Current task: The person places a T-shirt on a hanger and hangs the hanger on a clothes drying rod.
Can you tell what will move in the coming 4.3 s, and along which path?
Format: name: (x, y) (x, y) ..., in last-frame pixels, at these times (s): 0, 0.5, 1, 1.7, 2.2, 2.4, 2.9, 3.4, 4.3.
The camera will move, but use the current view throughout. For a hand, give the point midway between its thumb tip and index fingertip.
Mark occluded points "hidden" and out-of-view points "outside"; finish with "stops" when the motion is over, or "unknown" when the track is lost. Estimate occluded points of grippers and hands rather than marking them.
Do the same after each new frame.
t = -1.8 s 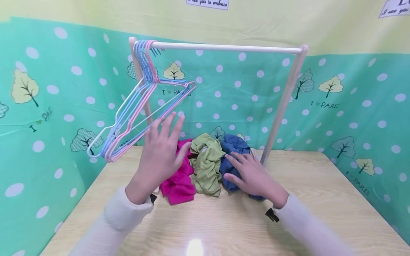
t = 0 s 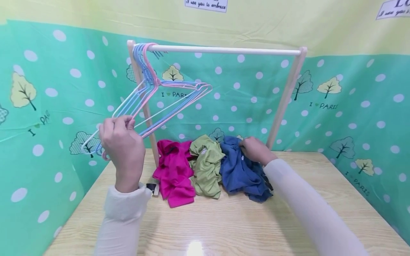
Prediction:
pink wire hanger: (158, 105) (164, 94) (191, 111) (197, 126) (201, 126) (202, 126) (204, 125) (214, 125) (211, 123)
left hand: (127, 117) (130, 115) (149, 123) (153, 133) (162, 134) (164, 134) (166, 134) (177, 141) (173, 139)
right hand: (239, 150) (238, 147) (239, 132) (244, 122) (247, 116) (250, 114) (250, 112) (249, 109) (236, 116)

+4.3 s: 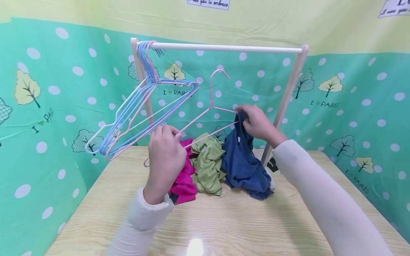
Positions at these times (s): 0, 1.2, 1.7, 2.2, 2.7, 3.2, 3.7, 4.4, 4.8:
pink wire hanger: (213, 121) (217, 122) (215, 120) (218, 123) (216, 126) (220, 128) (217, 129) (222, 126) (227, 126)
left hand: (175, 137) (183, 138) (180, 136) (184, 138) (182, 137) (191, 132) (230, 156) (231, 170) (216, 164)
right hand: (238, 114) (225, 108) (231, 107) (224, 109) (217, 112) (222, 115) (219, 116) (224, 113) (228, 111)

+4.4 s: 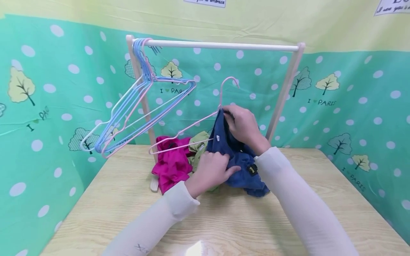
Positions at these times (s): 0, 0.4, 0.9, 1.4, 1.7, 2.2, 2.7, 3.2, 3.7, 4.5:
pink wire hanger: (219, 124) (224, 124) (228, 124) (231, 126) (236, 125) (241, 124) (239, 125) (234, 123) (236, 118) (232, 122)
dark blue T-shirt: (236, 157) (235, 158) (233, 159) (230, 158) (226, 157) (217, 154) (213, 160) (213, 158) (210, 152) (209, 154)
left hand: (228, 169) (213, 162) (203, 165) (195, 157) (188, 151) (173, 137) (177, 132) (176, 122) (163, 131) (170, 128)
right hand: (220, 111) (225, 109) (229, 110) (233, 111) (238, 111) (244, 109) (239, 112) (235, 110) (238, 104) (233, 107)

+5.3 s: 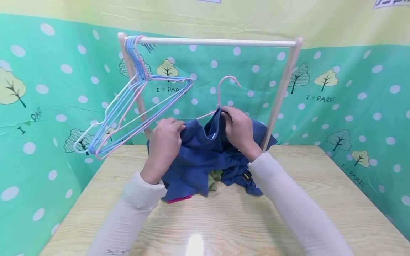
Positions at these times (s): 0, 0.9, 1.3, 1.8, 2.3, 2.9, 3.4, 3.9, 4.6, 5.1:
pink wire hanger: (219, 124) (223, 120) (212, 125) (213, 126) (213, 129) (211, 129) (211, 128) (206, 125) (202, 124) (201, 123)
left hand: (181, 125) (169, 124) (184, 124) (189, 124) (184, 127) (183, 126) (182, 126) (177, 124) (170, 120) (170, 121)
right hand: (220, 110) (222, 105) (214, 110) (214, 111) (214, 115) (225, 120) (232, 121) (237, 122) (251, 119) (249, 116)

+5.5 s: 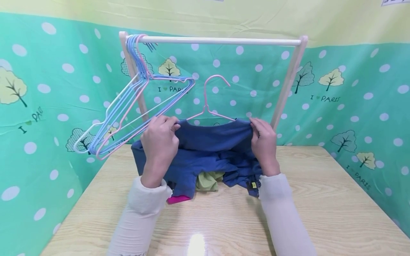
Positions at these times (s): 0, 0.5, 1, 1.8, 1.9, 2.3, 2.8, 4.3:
pink wire hanger: (207, 124) (211, 126) (219, 122) (226, 114) (228, 112) (237, 109) (238, 109) (228, 130)
dark blue T-shirt: (206, 154) (208, 155) (209, 152) (204, 145) (204, 144) (205, 144) (207, 145) (208, 160)
left hand: (173, 122) (178, 124) (176, 126) (142, 122) (141, 122) (139, 123) (152, 122) (166, 146)
right hand: (249, 120) (240, 123) (244, 122) (255, 118) (256, 118) (268, 113) (269, 113) (257, 117)

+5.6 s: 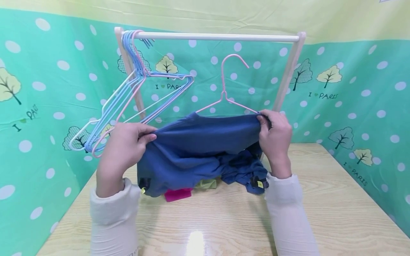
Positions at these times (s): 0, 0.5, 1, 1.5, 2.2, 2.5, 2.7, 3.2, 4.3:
pink wire hanger: (225, 114) (214, 115) (213, 119) (218, 122) (231, 134) (233, 136) (233, 136) (230, 135) (229, 99)
dark blue T-shirt: (205, 151) (209, 150) (208, 152) (209, 155) (208, 157) (209, 157) (208, 157) (208, 159) (210, 152)
left hand: (153, 133) (169, 124) (170, 128) (173, 129) (188, 134) (190, 135) (190, 135) (187, 140) (132, 125)
right hand: (258, 112) (250, 114) (248, 116) (244, 113) (217, 123) (221, 119) (223, 120) (222, 122) (218, 87)

